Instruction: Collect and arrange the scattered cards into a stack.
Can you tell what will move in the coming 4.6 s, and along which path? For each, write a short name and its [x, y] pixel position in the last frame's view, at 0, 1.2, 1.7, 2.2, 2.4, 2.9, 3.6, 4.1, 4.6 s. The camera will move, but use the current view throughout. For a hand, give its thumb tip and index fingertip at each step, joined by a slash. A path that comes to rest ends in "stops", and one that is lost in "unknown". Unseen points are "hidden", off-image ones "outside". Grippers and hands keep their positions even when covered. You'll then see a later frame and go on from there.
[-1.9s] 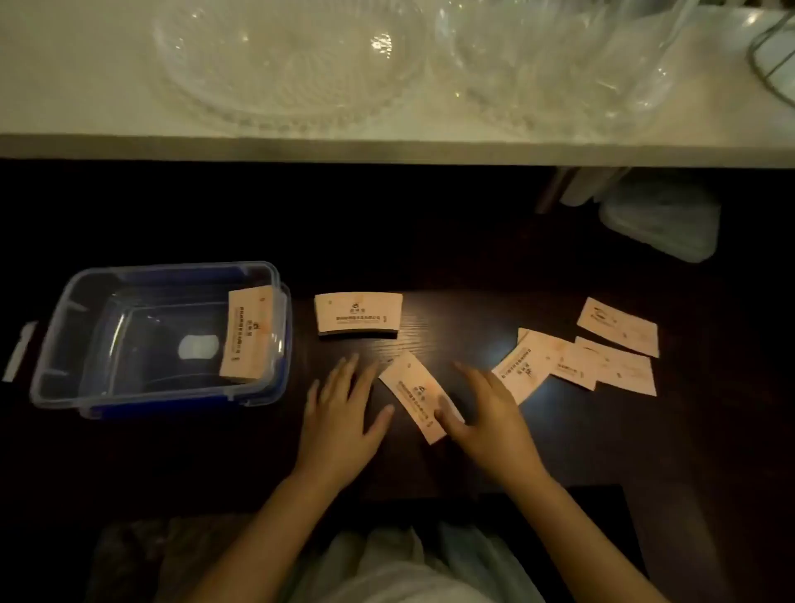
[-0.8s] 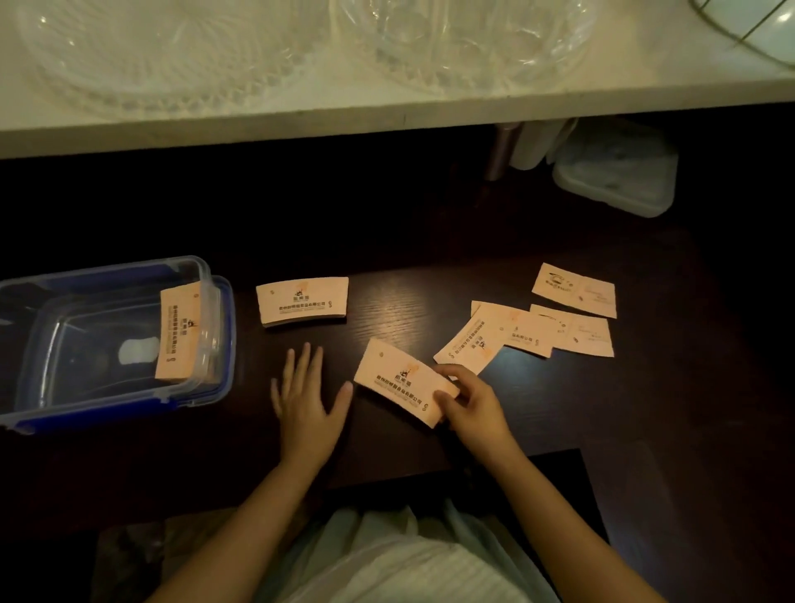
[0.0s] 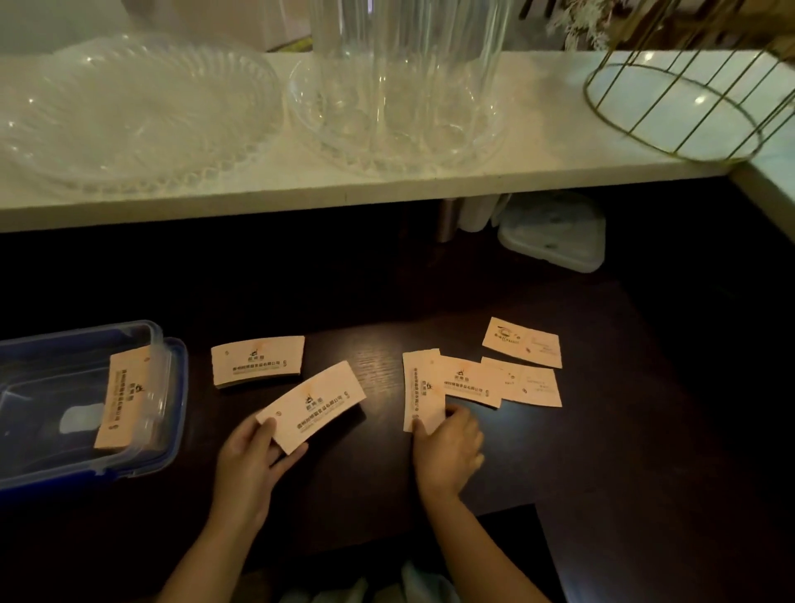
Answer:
peach printed card: [311, 407] [359, 386] [303, 389] [335, 395] [351, 384] [348, 384] [347, 377] [336, 380] [294, 388]
peach printed card: [424, 389] [378, 416] [322, 414] [373, 424] [366, 406] [390, 370] [388, 357] [379, 358] [331, 365]
peach printed card: [468, 380] [468, 380] [468, 371] [429, 389] [420, 409] [408, 402] [409, 388] [391, 369] [350, 369]
peach printed card: [525, 383] [525, 383] [525, 383] [525, 383] [525, 383] [510, 379] [470, 351] [404, 400] [362, 394]
left hand: [272, 419]/[280, 407] [335, 404]/[339, 391] [256, 396]/[257, 389] [333, 403]/[333, 394] [357, 396]/[363, 381] [364, 404]/[363, 382] [366, 392]/[366, 374] [364, 397]/[357, 376] [323, 402]/[315, 385]
right hand: [418, 420]/[450, 411] [424, 389]/[431, 357] [472, 386]/[489, 360] [451, 385]/[445, 365] [437, 404]/[435, 368] [530, 373]/[529, 337] [508, 348]/[499, 343] [438, 374]/[437, 363] [535, 367]/[535, 322]

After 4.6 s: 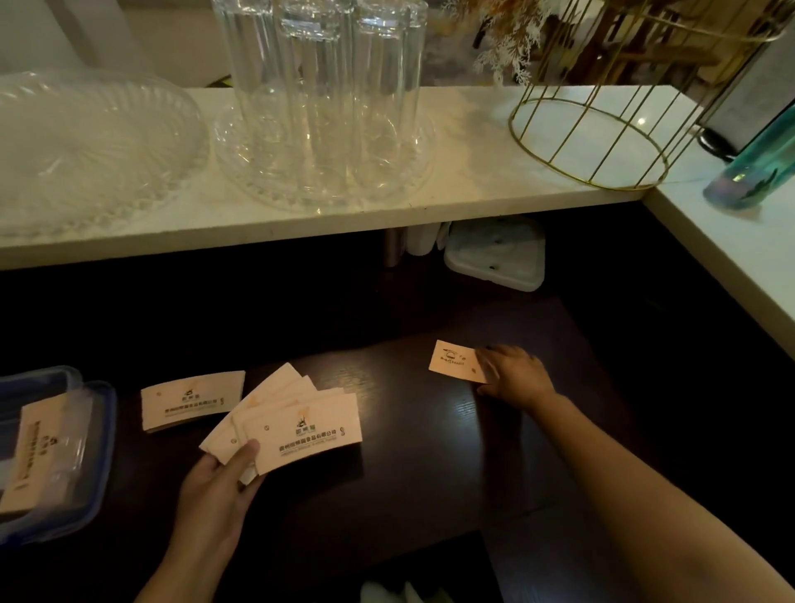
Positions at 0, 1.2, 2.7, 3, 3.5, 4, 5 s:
peach printed card: [226, 430] [157, 415] hidden hidden hidden hidden hidden
peach printed card: [266, 403] [182, 399] hidden hidden hidden hidden hidden
peach printed card: [287, 405] [197, 398] hidden hidden hidden hidden hidden
peach printed card: [304, 429] [252, 399] hidden hidden hidden hidden hidden
peach printed card: [465, 363] [239, 445] hidden hidden hidden hidden hidden
stack of peach printed cards: [191, 399] [191, 399] [230, 399] [238, 408] [262, 429] [281, 445] [320, 418]
left hand: [255, 443]/[250, 425] [187, 452]/[175, 433] [193, 409]/[172, 395] [196, 428]/[160, 394] [228, 452]/[217, 399] [248, 468]/[241, 402] [264, 416]/[259, 397]
right hand: [479, 388]/[479, 344] [261, 441]/[288, 364] [235, 390]/[276, 358] [249, 404]/[288, 343] [285, 421]/[246, 366] [302, 434]/[261, 380] [330, 433]/[333, 381]

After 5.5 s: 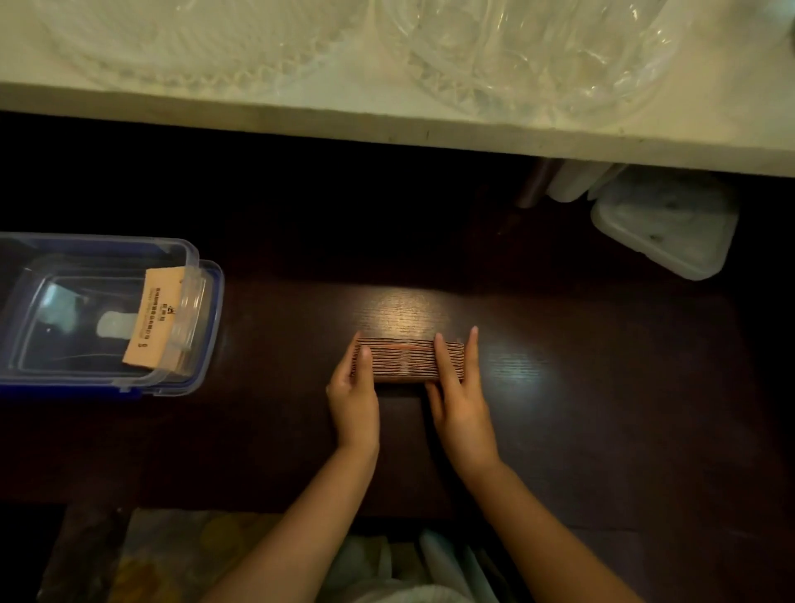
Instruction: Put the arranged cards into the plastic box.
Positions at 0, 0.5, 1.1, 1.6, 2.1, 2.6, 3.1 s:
stack of peach printed cards: [410, 361] [397, 359] [337, 346] [203, 325] [64, 295] [120, 312] [130, 320]
left hand: [364, 348]/[358, 331] [361, 358]/[341, 317] [319, 334]/[323, 325] [174, 327]/[182, 314] [51, 294]/[37, 280] [107, 312]/[118, 302] [119, 317]/[130, 315]
right hand: [425, 381]/[439, 331] [410, 379]/[423, 349] [345, 342]/[340, 330] [205, 311]/[207, 313] [113, 303]/[104, 266] [137, 342]/[150, 324] [138, 343]/[151, 326]

